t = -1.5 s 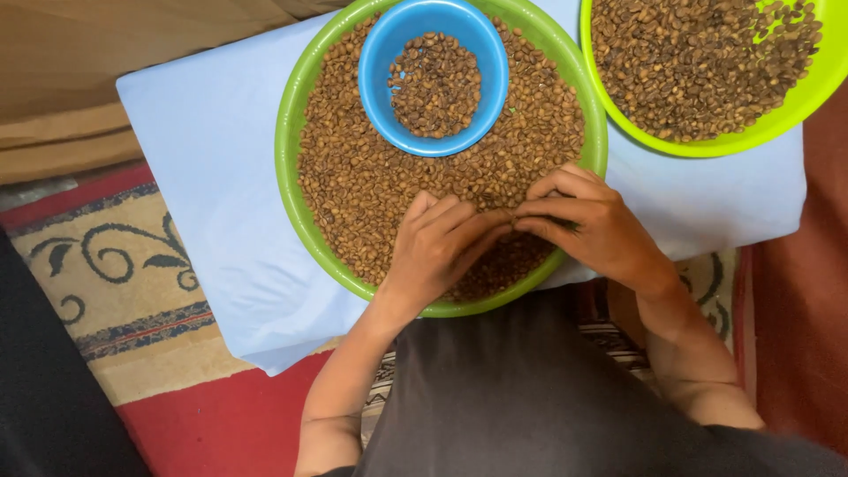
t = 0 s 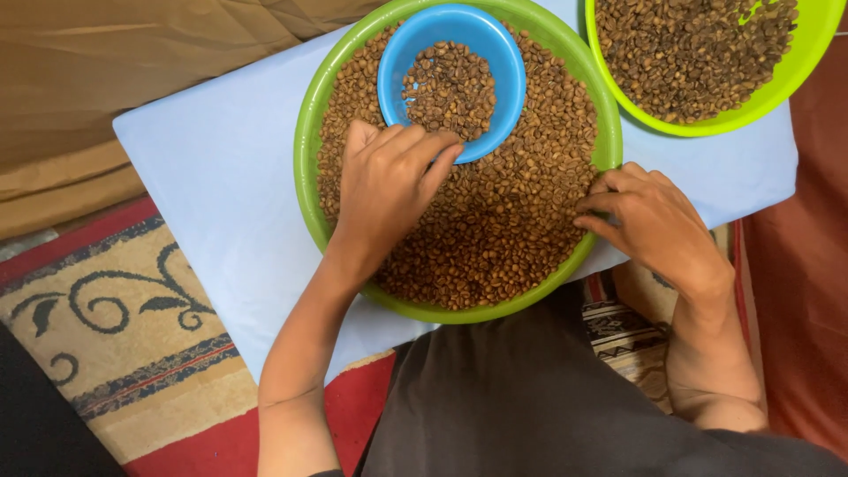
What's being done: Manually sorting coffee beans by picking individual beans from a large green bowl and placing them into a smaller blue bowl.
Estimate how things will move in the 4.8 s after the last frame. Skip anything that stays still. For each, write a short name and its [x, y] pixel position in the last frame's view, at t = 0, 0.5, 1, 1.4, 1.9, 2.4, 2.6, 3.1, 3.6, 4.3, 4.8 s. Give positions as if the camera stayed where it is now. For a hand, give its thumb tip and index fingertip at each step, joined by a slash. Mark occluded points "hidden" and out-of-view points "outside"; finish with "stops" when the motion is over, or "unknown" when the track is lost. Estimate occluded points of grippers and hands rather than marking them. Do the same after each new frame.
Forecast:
brown coffee bean: hidden hidden [551, 217] [553, 219] [513, 181] hidden hidden hidden hidden hidden hidden
brown coffee bean: hidden hidden hidden hidden hidden hidden hidden [511, 208] [511, 172] [486, 137] hidden
left hand: [456, 146]/[454, 137] [479, 187]/[477, 177] [547, 220]/[557, 207] [551, 223]/[552, 211] [513, 188]/[510, 173] [489, 227]/[491, 218] [486, 230]/[488, 219] [496, 227]/[496, 210] [487, 234]/[483, 221] [469, 245]/[466, 227] [482, 244]/[484, 235]
right hand: [582, 227]/[585, 214] [586, 216]/[582, 204] [554, 221]/[563, 211] [554, 223]/[562, 206] [544, 207]/[538, 193] [514, 212]/[509, 207] [508, 216]/[509, 206] [520, 212]/[513, 207] [515, 176]/[510, 170] [495, 144]/[491, 129] [493, 231]/[495, 224]

